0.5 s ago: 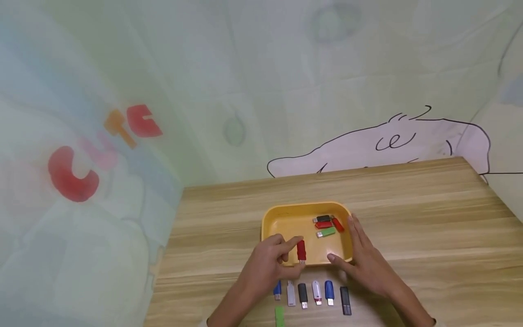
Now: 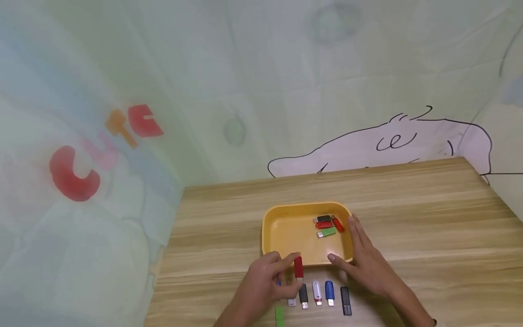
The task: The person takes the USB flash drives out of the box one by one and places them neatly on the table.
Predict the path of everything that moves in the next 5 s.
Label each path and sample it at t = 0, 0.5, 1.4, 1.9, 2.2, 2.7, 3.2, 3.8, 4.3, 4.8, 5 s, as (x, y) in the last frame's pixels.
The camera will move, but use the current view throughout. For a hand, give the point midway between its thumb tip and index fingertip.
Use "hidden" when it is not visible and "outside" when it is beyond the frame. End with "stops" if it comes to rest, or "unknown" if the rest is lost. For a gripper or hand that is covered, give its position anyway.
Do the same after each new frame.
dark red USB flash drive: hidden (296, 292) (294, 318) stops

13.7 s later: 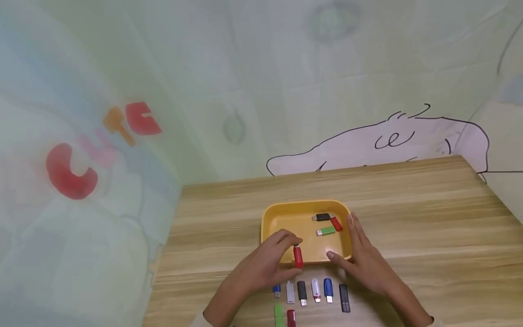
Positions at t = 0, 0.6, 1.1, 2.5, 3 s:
red USB flash drive: hidden (302, 274) (303, 288) (305, 320) (305, 323)

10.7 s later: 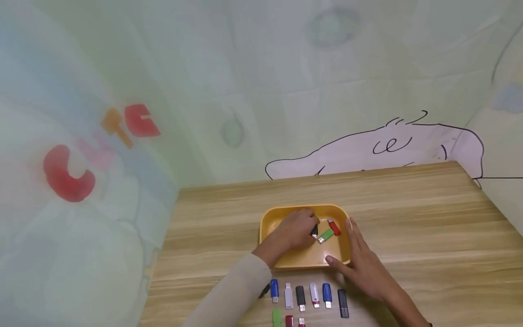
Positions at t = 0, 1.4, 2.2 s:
black USB flash drive: hidden (313, 238) (313, 249)

